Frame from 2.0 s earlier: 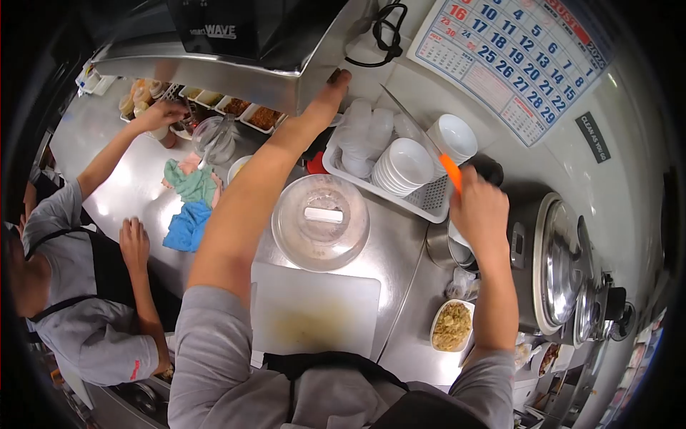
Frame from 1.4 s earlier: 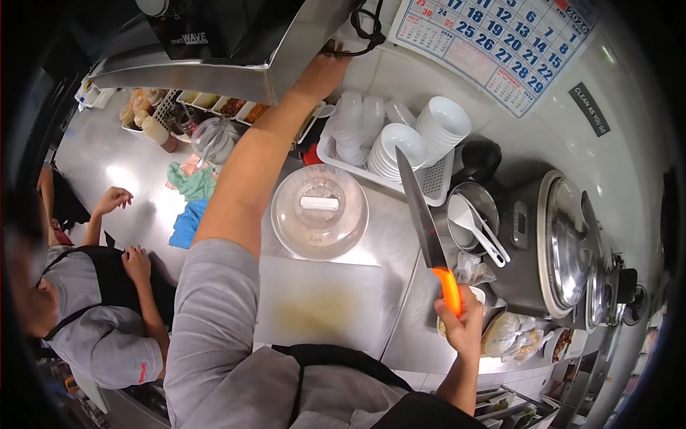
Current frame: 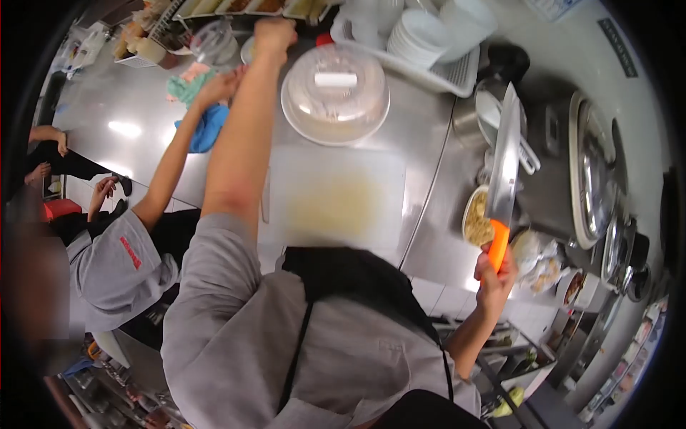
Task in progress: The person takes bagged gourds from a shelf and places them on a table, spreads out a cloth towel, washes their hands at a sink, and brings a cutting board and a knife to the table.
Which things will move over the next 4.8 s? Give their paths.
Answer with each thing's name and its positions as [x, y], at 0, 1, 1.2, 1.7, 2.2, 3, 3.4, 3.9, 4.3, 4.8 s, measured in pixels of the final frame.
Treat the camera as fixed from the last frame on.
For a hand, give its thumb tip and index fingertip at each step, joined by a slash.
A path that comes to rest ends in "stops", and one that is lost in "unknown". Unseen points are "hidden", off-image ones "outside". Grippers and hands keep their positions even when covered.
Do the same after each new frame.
orange-handled knife: [503, 191] [508, 291] [526, 320] [557, 362] [540, 389] [556, 371] [535, 394] [529, 394] [532, 391] [537, 385]
white cutting board: [332, 201] [358, 233] [396, 300] [528, 362] [554, 364] [564, 352] [539, 377] [528, 384] stops
left hand: [292, 24]/[296, 24] [285, 288]/[303, 277] [357, 391]/[355, 372] [563, 371]/[567, 361] [571, 352]/[572, 352] [577, 345]/[575, 345] [555, 371]/[553, 368] [553, 367]/[549, 373] [562, 359]/[559, 361] [549, 373]/[546, 375]
right hand: [483, 255]/[486, 248] [504, 327]/[501, 317] [518, 348]/[517, 338] [542, 376]/[543, 369] [533, 387]/[531, 388] [557, 365]/[555, 366] [538, 383]/[534, 387] [534, 387]/[531, 390] [538, 381]/[537, 381] [543, 380]/[544, 376]

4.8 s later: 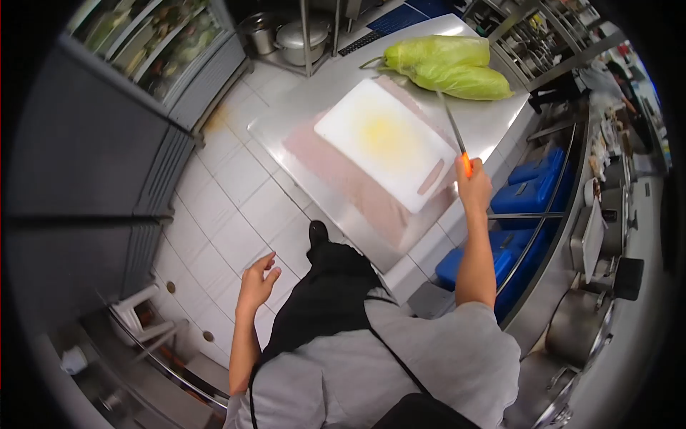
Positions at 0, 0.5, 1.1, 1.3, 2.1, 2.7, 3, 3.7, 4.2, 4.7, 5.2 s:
orange-handled knife: [457, 135] [450, 118] [458, 120] [458, 120] [460, 101] [484, 130] stops
white cutting board: [385, 142] [385, 142] [385, 142] [385, 142] [385, 142] [388, 141] [392, 138] [437, 100] [433, 107] stops
bagged green gourds: [447, 66] [447, 66] [455, 57] [460, 51] stops
pink cloth towel: [348, 174] [348, 174] [348, 174] [348, 174] [348, 174] [348, 174] [348, 174] [348, 174] [375, 153] [370, 152] [353, 155]
left hand: [279, 266]/[273, 251] [283, 124]/[288, 113] [297, 116]/[308, 99] [298, 116]/[309, 99] [299, 114]/[308, 97] [348, 110]/[341, 104] [343, 110]/[344, 107] [314, 159]/[335, 135] [280, 159]/[306, 136] [277, 154]/[280, 151] [291, 137]/[298, 127]
right hand: [458, 160]/[469, 167] [457, 135]/[471, 124] [423, 67]/[434, 39] [434, 57]/[442, 32] [470, 131]/[478, 126] [444, 165]/[458, 173] [445, 159]/[467, 155] [476, 131]/[478, 134] [425, 192]/[435, 201] [392, 226]/[393, 240] [391, 211]/[404, 215]

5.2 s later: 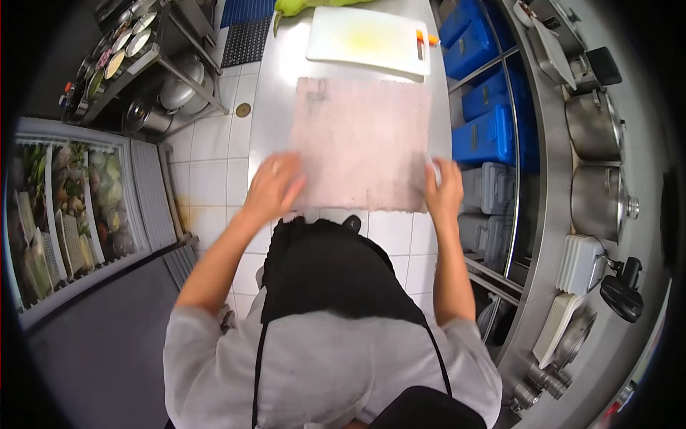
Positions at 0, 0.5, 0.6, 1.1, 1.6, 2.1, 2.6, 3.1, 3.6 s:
pink cloth towel: [360, 145] [360, 145] [360, 145] [357, 145] [353, 127] [356, 110] stops
left hand: [300, 180]/[298, 167] [320, 101]/[304, 73] [310, 125]/[301, 91] [292, 207]/[294, 196] [285, 137]/[285, 144] [295, 93]/[292, 84] [299, 109]/[309, 78] [295, 121]/[297, 79] [333, 152]/[337, 117]
right hand: [427, 166]/[437, 160] [405, 123]/[419, 103] [423, 148]/[434, 130] [424, 202]/[428, 205] [433, 175]/[439, 167] [430, 109]/[429, 108] [426, 116]/[432, 121] [426, 115]/[430, 110] [378, 146]/[387, 124]

